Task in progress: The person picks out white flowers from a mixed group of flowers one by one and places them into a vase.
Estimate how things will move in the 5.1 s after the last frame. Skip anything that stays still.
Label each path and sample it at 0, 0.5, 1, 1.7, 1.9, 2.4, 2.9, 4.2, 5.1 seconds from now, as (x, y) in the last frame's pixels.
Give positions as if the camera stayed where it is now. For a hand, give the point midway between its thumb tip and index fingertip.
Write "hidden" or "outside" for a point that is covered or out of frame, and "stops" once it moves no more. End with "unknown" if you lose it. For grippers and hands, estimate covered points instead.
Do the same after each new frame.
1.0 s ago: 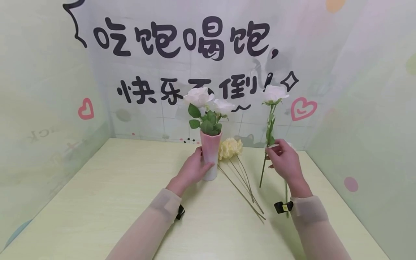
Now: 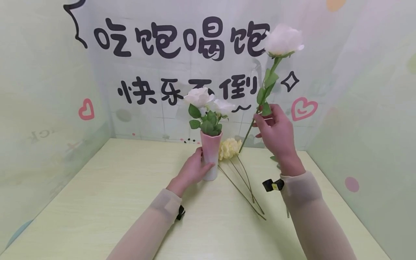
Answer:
white rose with leafy stem: (266, 90) (271, 75) (242, 84) (211, 106) (204, 118) stops
right hand: (250, 113) (243, 101) (226, 108) (208, 125) (209, 132) (225, 140) (240, 155) (283, 170) (280, 179)

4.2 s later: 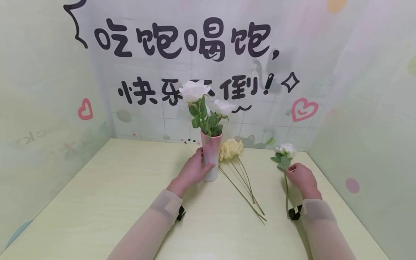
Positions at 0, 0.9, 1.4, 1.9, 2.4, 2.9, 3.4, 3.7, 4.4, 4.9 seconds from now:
white rose with leafy stem: (285, 173) (286, 174) (284, 166) (281, 152) (278, 143) (277, 135) (277, 129) (276, 116) (281, 75) (247, 77)
right hand: (283, 171) (280, 180) (277, 171) (274, 160) (270, 153) (267, 150) (266, 145) (263, 135) (254, 101) (231, 104)

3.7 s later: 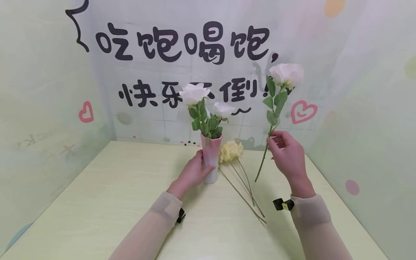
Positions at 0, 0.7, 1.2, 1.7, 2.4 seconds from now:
white rose with leafy stem: (274, 119) (281, 79) (249, 82) (220, 111) (216, 123)
right hand: (262, 137) (253, 104) (231, 107) (214, 127) (210, 138)

